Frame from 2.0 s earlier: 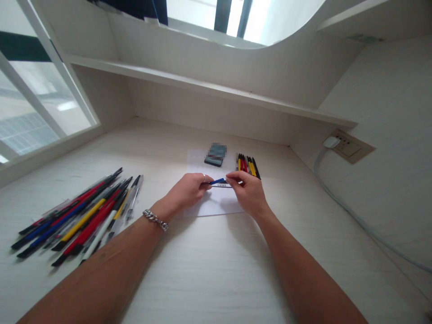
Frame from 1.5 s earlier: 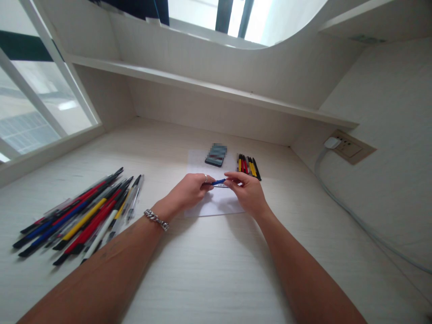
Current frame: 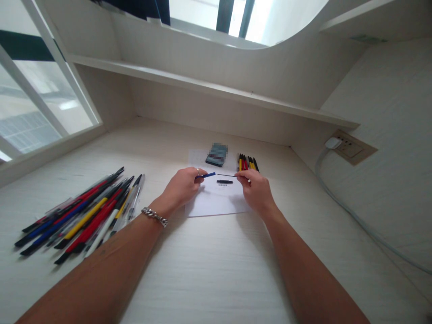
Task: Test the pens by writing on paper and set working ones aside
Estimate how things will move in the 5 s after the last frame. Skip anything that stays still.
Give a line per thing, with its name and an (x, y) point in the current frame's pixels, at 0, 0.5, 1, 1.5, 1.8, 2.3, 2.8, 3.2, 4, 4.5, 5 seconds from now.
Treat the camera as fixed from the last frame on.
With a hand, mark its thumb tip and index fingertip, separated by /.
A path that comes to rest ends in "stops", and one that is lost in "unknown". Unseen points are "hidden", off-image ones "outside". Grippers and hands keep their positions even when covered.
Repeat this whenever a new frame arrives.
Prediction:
black pen grip section: (225, 182) (225, 182) (225, 182) (225, 182) (225, 182) (225, 182) (225, 182) (225, 182) (233, 180) (236, 177) (233, 179)
small metal spring: (222, 185) (222, 185) (222, 185) (229, 179) (233, 175) (233, 175) (232, 176) (228, 179) hidden hidden hidden
right hand: (240, 176)/(234, 176) (230, 178)/(227, 176) (235, 172)/(230, 175) (226, 189)/(224, 190) (236, 178)/(233, 178) (237, 177)/(234, 176) (237, 177)/(233, 177) (231, 181)/(227, 181) (234, 181)/(232, 180) (240, 178)/(235, 176) (237, 180)/(232, 178)

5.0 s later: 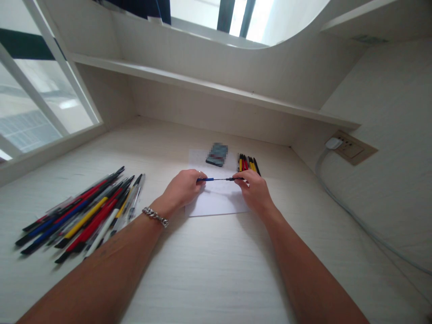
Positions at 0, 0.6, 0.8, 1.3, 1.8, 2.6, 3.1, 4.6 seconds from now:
blue pen: (206, 179) (215, 183) (217, 182) (215, 184) (216, 185) (217, 185) (216, 184) (260, 177)
black pen grip section: (234, 179) (230, 182) (229, 182) (228, 187) (228, 187) hidden hidden (245, 193)
left hand: (205, 183)/(208, 182) (209, 186)/(214, 185) (211, 186)/(215, 187) (210, 187)/(216, 185) (211, 186)/(215, 184) (213, 187)/(216, 185) (212, 186)/(215, 184) (216, 178)/(213, 179)
right hand: (237, 180)/(232, 178) (230, 182)/(225, 182) (230, 182)/(225, 182) (229, 178)/(225, 184) (228, 180)/(225, 184) (226, 183)/(225, 191) (225, 184)/(224, 189) (281, 156)/(262, 180)

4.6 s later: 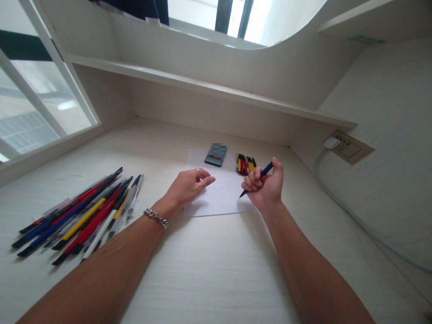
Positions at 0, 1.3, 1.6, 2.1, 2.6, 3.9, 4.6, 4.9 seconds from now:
blue pen: (259, 176) (243, 179) (226, 184) (223, 186) (228, 183) (222, 176) (254, 159) (262, 169)
black pen grip section: (244, 193) (226, 189) (208, 189) (206, 191) (209, 187) (208, 175) (249, 149) (260, 162)
left hand: (214, 178)/(211, 179) (196, 200)/(208, 183) (197, 200)/(208, 184) (197, 199)/(208, 185) (197, 200)/(208, 185) (207, 179)/(207, 177) (207, 183)/(207, 177) (206, 186)/(207, 181)
right hand: (279, 156)/(261, 179) (243, 162)/(231, 180) (207, 187)/(209, 187) (206, 190)/(204, 191) (208, 185)/(208, 186) (236, 169)/(235, 176) (260, 171)/(260, 171) (266, 175)/(267, 178)

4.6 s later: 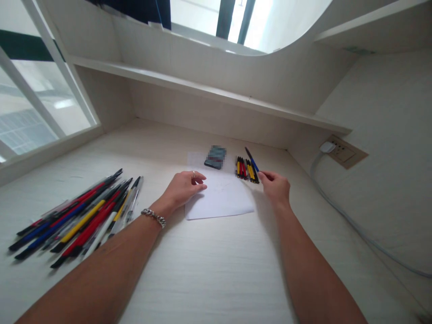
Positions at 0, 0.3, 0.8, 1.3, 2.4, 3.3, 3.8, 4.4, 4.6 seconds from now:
blue pen: (253, 162) (261, 172) stops
black pen grip section: (248, 152) (258, 165) hidden hidden hidden hidden hidden hidden hidden
clear pen: (51, 213) (51, 213) (51, 213) (51, 213) (58, 203) (128, 166) (218, 186) (215, 188) (214, 188)
left hand: (206, 185)/(206, 180) (206, 188)/(206, 183) (206, 189)/(206, 185) (206, 188)/(207, 186) (87, 195)/(87, 198) (129, 171)/(129, 172) (212, 186)/(211, 187) (207, 192)/(207, 182) (207, 192)/(207, 182)
right hand: (259, 174)/(259, 174) (264, 178)/(266, 181) (262, 177)/(261, 179) (256, 174)/(253, 175) (217, 194)/(215, 193) (220, 191)/(216, 191) (240, 178)/(236, 175) (231, 185)/(227, 182) (226, 188)/(222, 185)

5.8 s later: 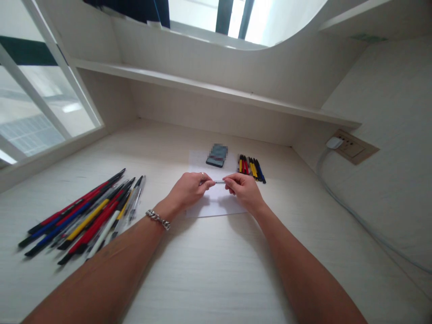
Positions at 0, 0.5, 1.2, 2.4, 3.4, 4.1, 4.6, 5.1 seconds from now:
clear pen: (217, 183) (216, 183) (213, 184) (204, 181) (204, 182) (201, 180) stops
clear pen tip section: hidden hidden hidden (232, 181) (224, 183) (222, 189) (215, 191) (215, 191)
left hand: (214, 182)/(213, 186) (212, 183)/(212, 185) (211, 184)/(214, 182) (200, 183)/(208, 181) (201, 183)/(208, 182) (198, 181)/(205, 180) stops
right hand: (224, 180)/(223, 183) (223, 180)/(223, 187) (221, 184)/(221, 180) (229, 182)/(229, 178) (224, 183)/(221, 181) (224, 189)/(219, 190) (225, 183)/(222, 181) (231, 182)/(227, 182)

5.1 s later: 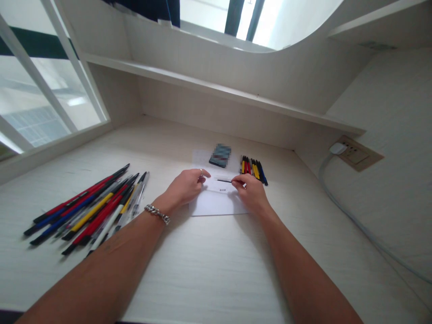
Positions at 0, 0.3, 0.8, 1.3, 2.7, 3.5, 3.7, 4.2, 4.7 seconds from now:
clear pen: (205, 179) (202, 176) (204, 178) (210, 181) (210, 187) (208, 186) (207, 185) (208, 184) (213, 185)
black ink refill: (225, 181) (224, 193) (223, 186) (221, 184) (220, 187) (221, 188) (222, 187) (222, 186) (226, 186)
left hand: (203, 180)/(210, 177) (204, 177)/(206, 174) (207, 179)/(210, 177) (215, 186)/(221, 182) (217, 190)/(217, 190) (217, 189)/(218, 192) (216, 186)/(217, 191) (208, 187)/(217, 181) (216, 190)/(217, 186)
right hand: (234, 183)/(230, 183) (234, 191)/(229, 192) (233, 184)/(230, 181) (224, 180)/(220, 184) (221, 190)/(221, 188) (219, 190)/(214, 190) (222, 189)/(218, 189) (224, 190)/(220, 186) (225, 188)/(221, 187)

